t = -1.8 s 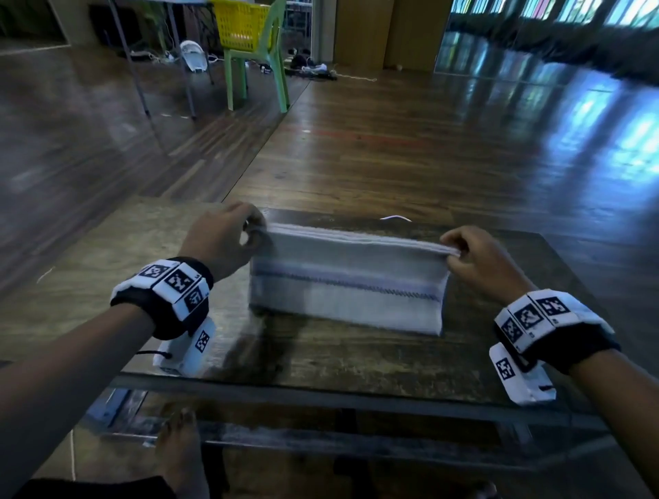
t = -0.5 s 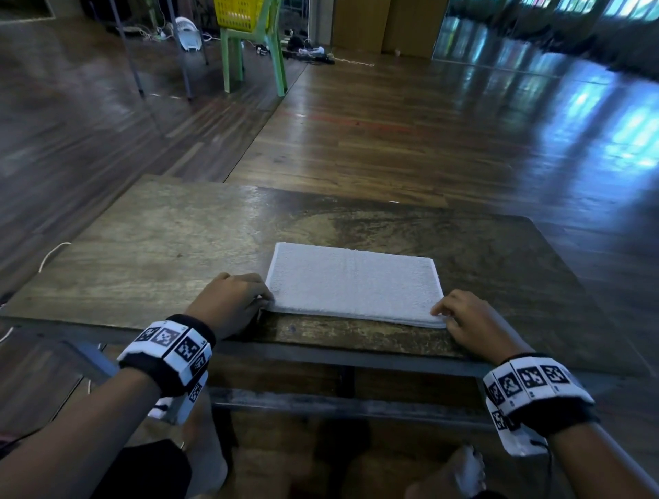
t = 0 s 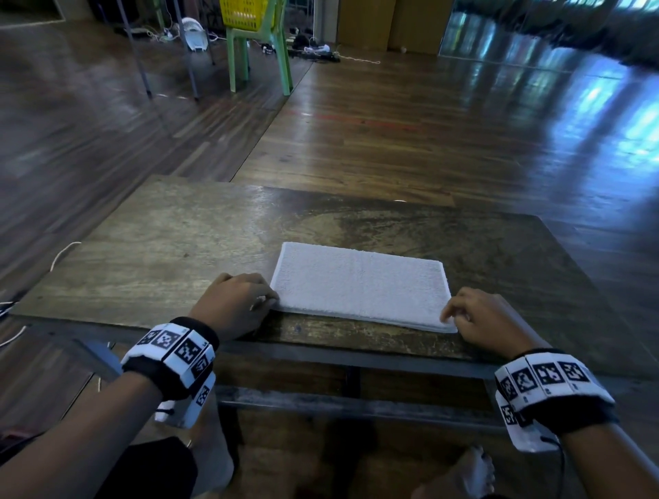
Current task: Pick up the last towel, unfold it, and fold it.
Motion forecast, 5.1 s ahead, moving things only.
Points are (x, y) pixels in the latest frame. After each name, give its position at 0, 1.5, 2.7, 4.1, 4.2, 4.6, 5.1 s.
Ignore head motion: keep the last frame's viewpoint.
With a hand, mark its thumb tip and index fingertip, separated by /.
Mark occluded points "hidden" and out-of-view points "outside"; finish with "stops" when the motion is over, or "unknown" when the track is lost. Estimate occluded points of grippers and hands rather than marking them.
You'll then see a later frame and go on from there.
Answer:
white towel with checkered stripe: (361, 287) (345, 273) (364, 281) (376, 332) stops
left hand: (274, 299)/(280, 299) (311, 287)/(312, 271) (407, 323)/(406, 311) (343, 285)/(342, 286) (344, 284)/(344, 284) (348, 281)/(347, 283) (346, 274)/(344, 278)
right hand: (456, 314)/(440, 319) (365, 222)/(357, 233) (404, 263)/(408, 261) (408, 286)/(408, 285) (409, 286)/(406, 282) (413, 284)/(412, 286) (412, 285)/(413, 286)

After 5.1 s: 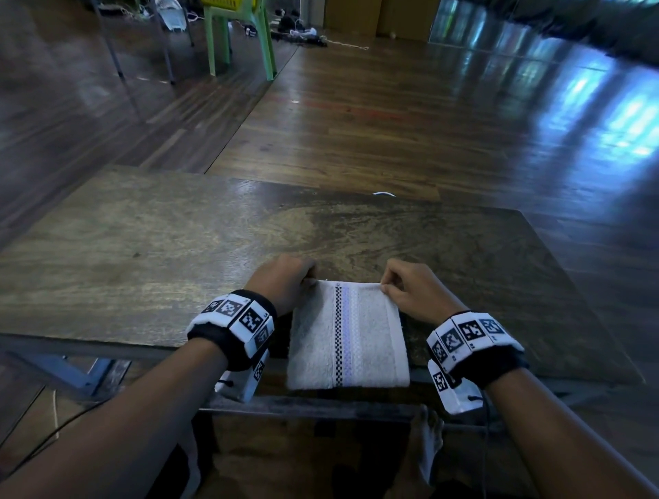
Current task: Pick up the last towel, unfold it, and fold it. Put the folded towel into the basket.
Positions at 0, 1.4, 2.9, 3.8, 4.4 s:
white towel with checkered stripe: (347, 334) (350, 330) outside outside outside
left hand: (312, 276)/(310, 280) (298, 297)/(293, 301) unknown
right hand: (383, 287)/(384, 288) (408, 303)/(401, 308) (134, 105)/(117, 125) outside outside

